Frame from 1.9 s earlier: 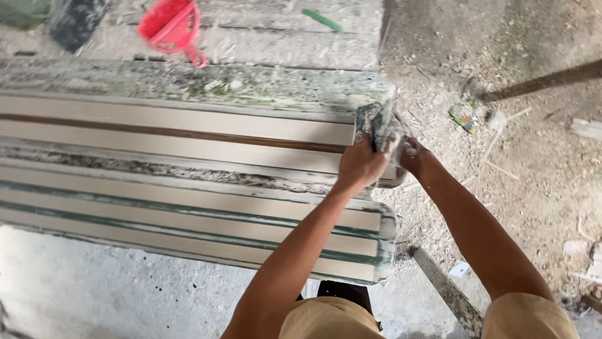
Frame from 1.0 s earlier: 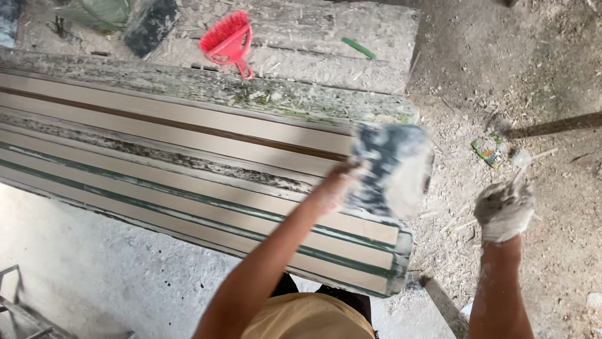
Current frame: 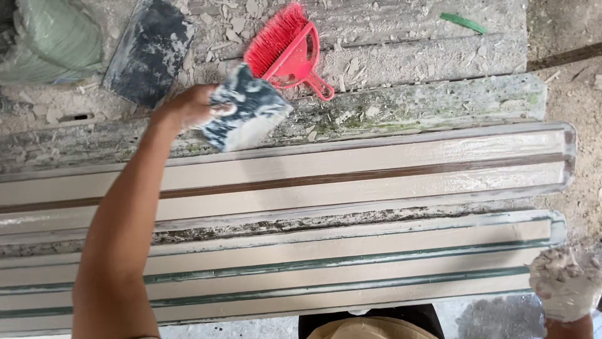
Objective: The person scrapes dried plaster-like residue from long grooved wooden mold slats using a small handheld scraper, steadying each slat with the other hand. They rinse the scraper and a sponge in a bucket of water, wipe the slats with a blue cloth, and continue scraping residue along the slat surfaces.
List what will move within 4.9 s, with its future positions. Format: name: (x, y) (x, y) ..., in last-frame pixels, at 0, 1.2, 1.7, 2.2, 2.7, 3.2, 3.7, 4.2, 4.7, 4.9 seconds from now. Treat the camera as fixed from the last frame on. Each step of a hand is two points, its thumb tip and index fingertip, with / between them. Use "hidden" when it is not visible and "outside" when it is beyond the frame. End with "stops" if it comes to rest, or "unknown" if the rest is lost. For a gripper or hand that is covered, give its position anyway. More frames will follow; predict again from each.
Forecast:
dark flat rectangular scraper: (245, 109) (530, 52) outside outside (348, 232) outside outside outside outside outside
left hand: (233, 111)/(232, 104) (527, 45)/(519, 46) outside outside/(580, 21) (334, 262)/(327, 245) outside outside outside outside outside
right hand: (584, 262)/(567, 244) (552, 188)/(550, 181) outside outside outside/(591, 198) (449, 271)/(439, 274) outside outside outside outside

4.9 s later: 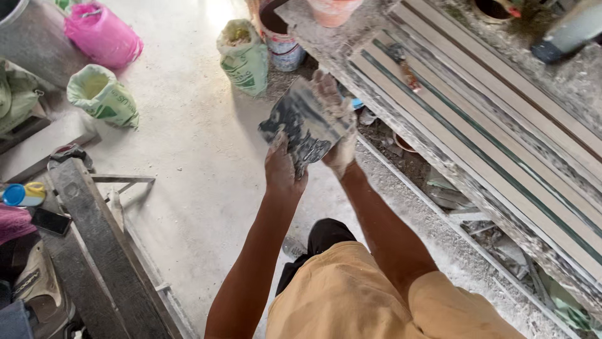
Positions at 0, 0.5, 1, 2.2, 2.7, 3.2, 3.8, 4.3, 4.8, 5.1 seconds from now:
dark flat rectangular scraper: (304, 125) (232, 59) outside (118, 15) (168, 8) (253, 25) (268, 53) (259, 61) (252, 58) hidden
left hand: (282, 135)/(288, 127) (212, 69)/(217, 60) outside (104, 11)/(110, 15) (158, 1)/(162, 6) (249, 16)/(245, 21) (270, 52)/(266, 57) (271, 52)/(269, 49) (269, 44)/(266, 49) (270, 49)/(265, 54)
right hand: (345, 107)/(324, 93) outside outside (236, 1)/(238, 4) (262, 38)/(261, 38) (275, 32)/(270, 38) (278, 64)/(272, 68) (282, 61)/(277, 65) (272, 51)/(270, 55) (265, 57)/(262, 61)

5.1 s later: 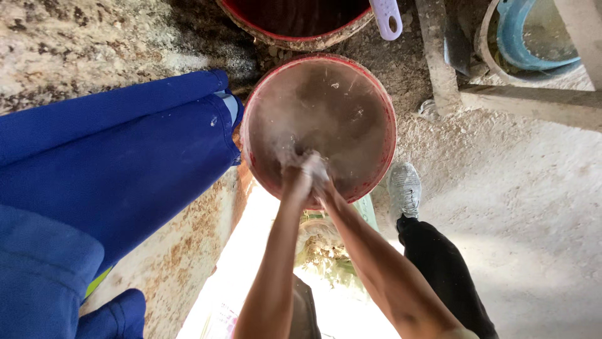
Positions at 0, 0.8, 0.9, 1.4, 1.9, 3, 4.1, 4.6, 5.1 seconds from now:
dark flat rectangular scraper: hidden hidden hidden hidden hidden hidden (328, 103) (324, 137) (321, 170)
left hand: (295, 150)/(292, 157) (334, 149)/(320, 148) (340, 153)/(324, 151) (321, 155)/(299, 150) (327, 145)/(299, 136) (339, 148)/(295, 130) (308, 148)/(302, 150) (305, 140)/(304, 148) (300, 140)/(293, 141)
right hand: (298, 159)/(297, 161) (320, 158)/(319, 159) (320, 150)/(320, 150) (312, 147)/(316, 145) (316, 146)/(323, 140) (311, 153)/(303, 159) (322, 121)/(349, 106) (337, 114)/(339, 128) (317, 131)/(323, 138)

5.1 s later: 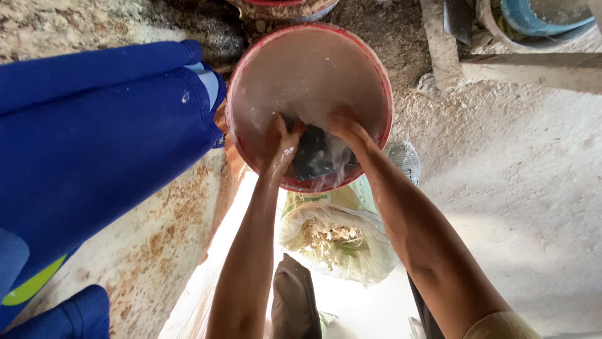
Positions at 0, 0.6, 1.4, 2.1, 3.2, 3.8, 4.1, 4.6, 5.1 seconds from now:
dark flat rectangular scraper: (315, 151) (311, 157) (322, 157) (330, 147) (331, 160) (299, 149) (315, 135) (345, 146) (336, 153)
left hand: (293, 121)/(286, 122) (284, 118)/(284, 126) (292, 132)/(288, 131) (304, 106)/(290, 115) (322, 142)/(300, 130) (294, 132)/(294, 111) (298, 114)/(300, 104) (321, 104)/(305, 102) (312, 100)/(309, 116)
right hand: (309, 110)/(316, 117) (300, 112)/(307, 115) (318, 120)/(322, 121) (315, 90)/(318, 86) (290, 109)/(285, 93) (302, 131)/(293, 115) (318, 119)/(298, 116) (333, 93)/(303, 105) (342, 97)/(308, 104)

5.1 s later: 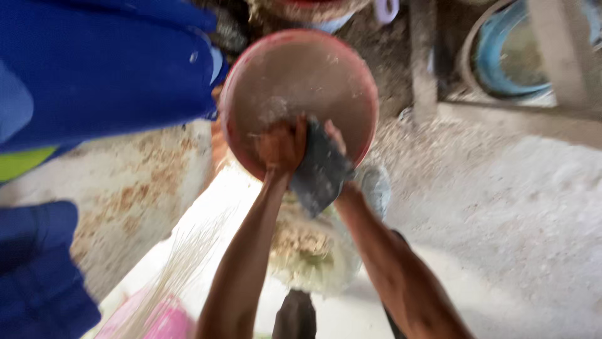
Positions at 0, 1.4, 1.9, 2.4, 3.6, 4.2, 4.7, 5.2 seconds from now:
dark flat rectangular scraper: (320, 168) (318, 165) (323, 153) (309, 125) (316, 121) (299, 123) (300, 124) (475, 290)
left hand: (306, 115)/(300, 130) (318, 148)/(304, 134) (320, 133)/(305, 123) (305, 132)/(275, 127) (326, 123)/(310, 113) (305, 132)/(304, 133) (264, 219)/(254, 202) (213, 337)/(207, 315)
right hand: (334, 118)/(301, 118) (307, 116)/(314, 117) (312, 126)/(323, 121) (332, 95)/(319, 101) (306, 129)/(304, 134) (304, 134)/(306, 134) (306, 147)/(306, 140) (449, 319)/(469, 298)

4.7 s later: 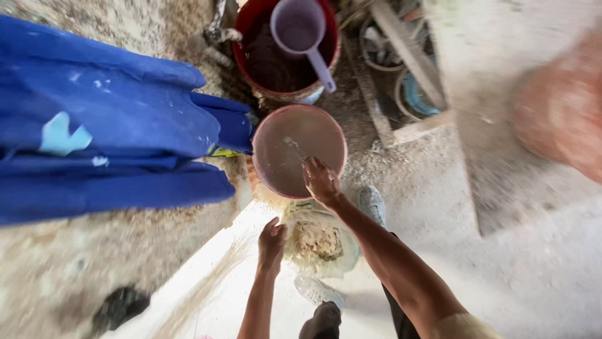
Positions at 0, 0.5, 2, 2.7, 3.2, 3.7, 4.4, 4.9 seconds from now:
dark flat rectangular scraper: (299, 153) (432, 230) outside outside outside hidden hidden hidden
blue cloth: (103, 127) (103, 127) (103, 127) (103, 127) (103, 127) outside (106, 193) (148, 174)
left hand: (287, 221)/(278, 215) (263, 305)/(256, 298) (397, 236)/(376, 232) unknown
right hand: (304, 164)/(304, 161) (421, 255)/(428, 236) outside outside outside outside (262, 143)/(275, 138) (79, 22)/(149, 64)

